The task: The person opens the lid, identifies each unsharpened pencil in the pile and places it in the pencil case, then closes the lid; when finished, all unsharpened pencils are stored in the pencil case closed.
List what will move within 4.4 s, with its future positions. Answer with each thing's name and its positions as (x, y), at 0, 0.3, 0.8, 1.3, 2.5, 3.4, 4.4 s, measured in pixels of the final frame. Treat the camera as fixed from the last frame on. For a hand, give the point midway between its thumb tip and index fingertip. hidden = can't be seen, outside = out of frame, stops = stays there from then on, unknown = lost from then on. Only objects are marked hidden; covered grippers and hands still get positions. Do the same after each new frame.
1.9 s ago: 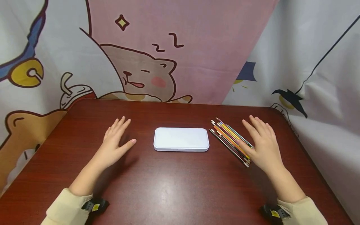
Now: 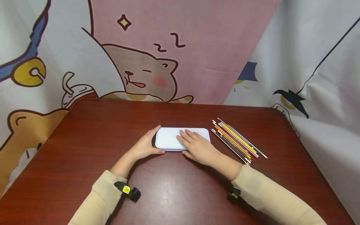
white pencil case: (183, 139) (183, 139) (183, 139) (183, 138) (183, 139) (184, 138) (183, 131)
right hand: (184, 144) (185, 142) (182, 142) (182, 141) (199, 144) (201, 129) (201, 109)

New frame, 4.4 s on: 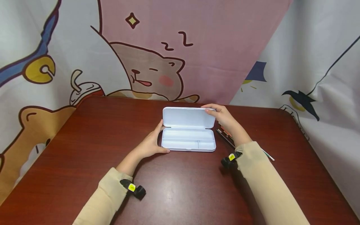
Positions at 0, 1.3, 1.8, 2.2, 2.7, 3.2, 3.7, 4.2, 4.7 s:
black and white striped pencil: (236, 149) (236, 149) (236, 149) (236, 149) (235, 150) (235, 149) (232, 144) (212, 136) (194, 132)
right hand: (207, 109) (240, 127) (245, 149) (247, 157) (246, 159) (249, 158) (251, 153) (232, 141) (213, 133)

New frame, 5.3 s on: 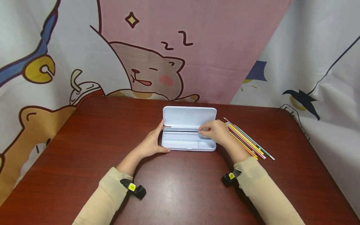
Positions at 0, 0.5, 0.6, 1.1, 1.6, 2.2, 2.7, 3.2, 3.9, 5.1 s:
right hand: (203, 131) (203, 133) (203, 133) (213, 134) (234, 145) (252, 158) (256, 164) (259, 164) (263, 164) (261, 160)

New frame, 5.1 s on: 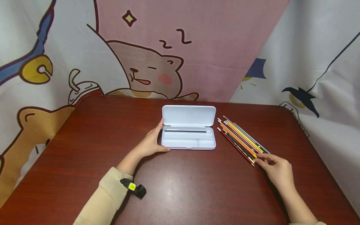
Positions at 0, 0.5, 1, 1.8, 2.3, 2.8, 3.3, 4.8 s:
orange pencil with yellow end: (238, 141) (238, 141) (242, 139) (208, 131) (193, 130) (190, 131) (188, 133) (189, 137)
right hand: (261, 158) (261, 158) (268, 154) (234, 137) (218, 132) (214, 132) (211, 134) (263, 148)

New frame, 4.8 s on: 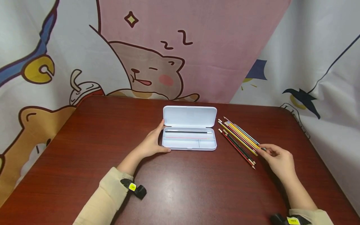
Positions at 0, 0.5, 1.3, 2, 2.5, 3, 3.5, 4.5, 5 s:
yellow striped pencil: (238, 139) (238, 139) (239, 139) (238, 138) (214, 134) (197, 131) (192, 132) (189, 134) (189, 134)
right hand: (264, 149) (266, 155) (264, 154) (268, 149) (244, 141) (227, 134) (220, 133) (219, 133) (240, 142)

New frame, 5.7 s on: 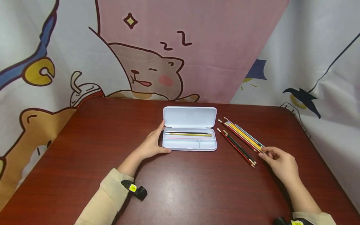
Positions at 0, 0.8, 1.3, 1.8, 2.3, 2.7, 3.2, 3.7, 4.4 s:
red striped pencil: (244, 140) (245, 140) (246, 139) (238, 139) (213, 136) (197, 135) (190, 135) stops
right hand: (266, 153) (268, 156) (272, 153) (263, 150) (239, 144) (225, 139) (216, 135) (214, 136) (229, 139)

